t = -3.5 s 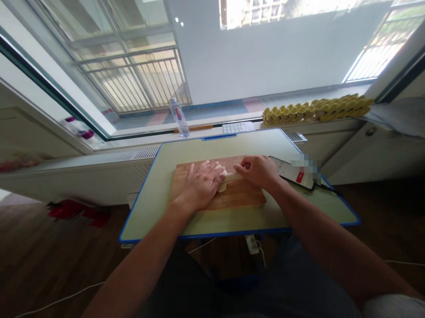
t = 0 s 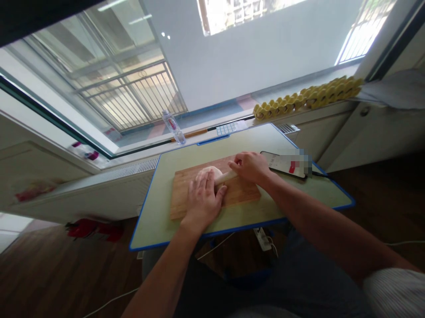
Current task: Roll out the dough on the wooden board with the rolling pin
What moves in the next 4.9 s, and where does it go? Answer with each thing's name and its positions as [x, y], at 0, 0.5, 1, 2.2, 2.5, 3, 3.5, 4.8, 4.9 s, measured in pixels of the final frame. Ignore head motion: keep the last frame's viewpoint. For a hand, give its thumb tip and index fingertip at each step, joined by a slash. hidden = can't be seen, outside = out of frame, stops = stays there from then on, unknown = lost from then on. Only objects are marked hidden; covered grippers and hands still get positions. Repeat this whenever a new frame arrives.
pale wooden rolling pin: [224, 178] [221, 168] [221, 168] [218, 162] [218, 163] [220, 177] [215, 168] [218, 163] [217, 162]
left hand: [223, 186]/[214, 171] [217, 160]/[217, 158] [216, 159]/[215, 156] unknown
right hand: [230, 162]/[235, 167] [231, 159]/[235, 165] [231, 160]/[235, 164] [231, 158]/[235, 162] [231, 159]/[235, 161] [230, 160]/[234, 164] [227, 160]/[231, 157] [227, 161]/[232, 160] [228, 161]/[232, 160]

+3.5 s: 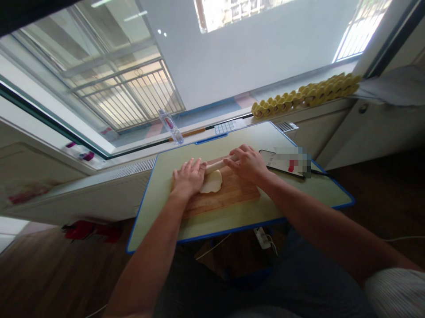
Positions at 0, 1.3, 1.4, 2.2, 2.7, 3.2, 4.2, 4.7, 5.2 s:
pale wooden rolling pin: [214, 167] [217, 162] [216, 161] [217, 172] [218, 165] [221, 177] [224, 178] [220, 170] [227, 178]
left hand: [205, 163]/[199, 159] [207, 156]/[204, 153] [207, 154]/[206, 152] [215, 185]/[205, 171] [214, 162]/[209, 157] [218, 197]/[213, 179] [225, 205]/[219, 183] [218, 173]/[212, 165] [234, 197]/[222, 177]
right hand: [225, 159]/[230, 156] [226, 160]/[231, 159] [226, 160]/[231, 159] [227, 160]/[232, 164] stops

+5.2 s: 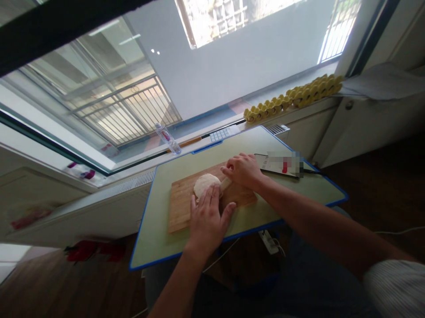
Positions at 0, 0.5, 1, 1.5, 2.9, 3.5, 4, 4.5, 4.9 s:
pale wooden rolling pin: [224, 185] [218, 178] [224, 183] [215, 176] [225, 183] [215, 176] [218, 182] [213, 176] [223, 185]
left hand: [232, 203]/[218, 184] [217, 180]/[209, 171] [229, 192]/[219, 178] unknown

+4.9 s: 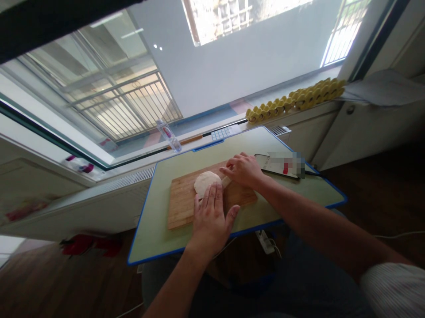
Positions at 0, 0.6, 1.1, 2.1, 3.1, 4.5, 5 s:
pale wooden rolling pin: [224, 184] [215, 170] [216, 177] [215, 169] [212, 172] [214, 163] [215, 162]
left hand: [236, 205]/[220, 184] [210, 162]/[208, 159] [217, 179]/[209, 168] [208, 162]/[208, 158] [192, 180]/[191, 176] [206, 179]/[206, 174] [211, 179]/[215, 175]

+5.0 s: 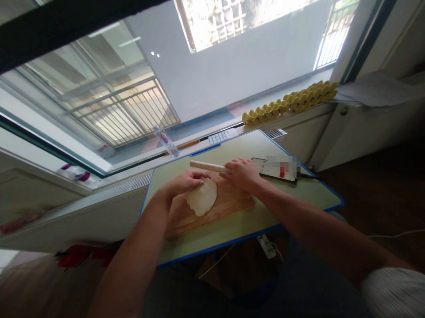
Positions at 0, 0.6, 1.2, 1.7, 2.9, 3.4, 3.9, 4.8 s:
pale wooden rolling pin: [211, 167] [215, 157] [206, 172] [208, 179] [209, 184] [210, 176] [213, 181] [209, 181]
flat round piece of dough: [202, 196] [206, 194] [209, 187] stops
left hand: [207, 185]/[211, 181] [205, 186]/[208, 175] [187, 169]/[192, 166] [198, 172]/[200, 170] [204, 186]/[202, 178] [204, 168]/[202, 166] [206, 180]/[203, 174] [199, 162]/[197, 166]
right hand: [221, 174]/[226, 173] [223, 166]/[227, 166] [215, 175]/[217, 170] [214, 179]/[215, 176] [214, 175]/[216, 172] [216, 170]/[219, 173] stops

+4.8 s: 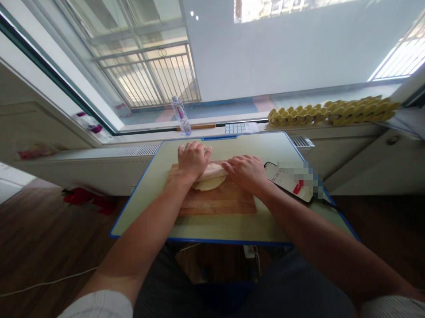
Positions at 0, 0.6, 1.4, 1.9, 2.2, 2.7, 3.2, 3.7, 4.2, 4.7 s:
pale wooden rolling pin: [214, 171] [215, 172] [220, 176] [221, 178] [217, 173] [218, 174] [221, 176] [217, 169] [221, 176] [216, 167]
left hand: [210, 149]/[206, 152] [206, 160]/[205, 160] [213, 174]/[210, 167] [215, 180]/[210, 169] [212, 165]/[209, 158] [212, 170]/[210, 163] [215, 173]/[211, 163] [211, 156]/[210, 152] [216, 181]/[206, 167] [211, 159]/[210, 154]

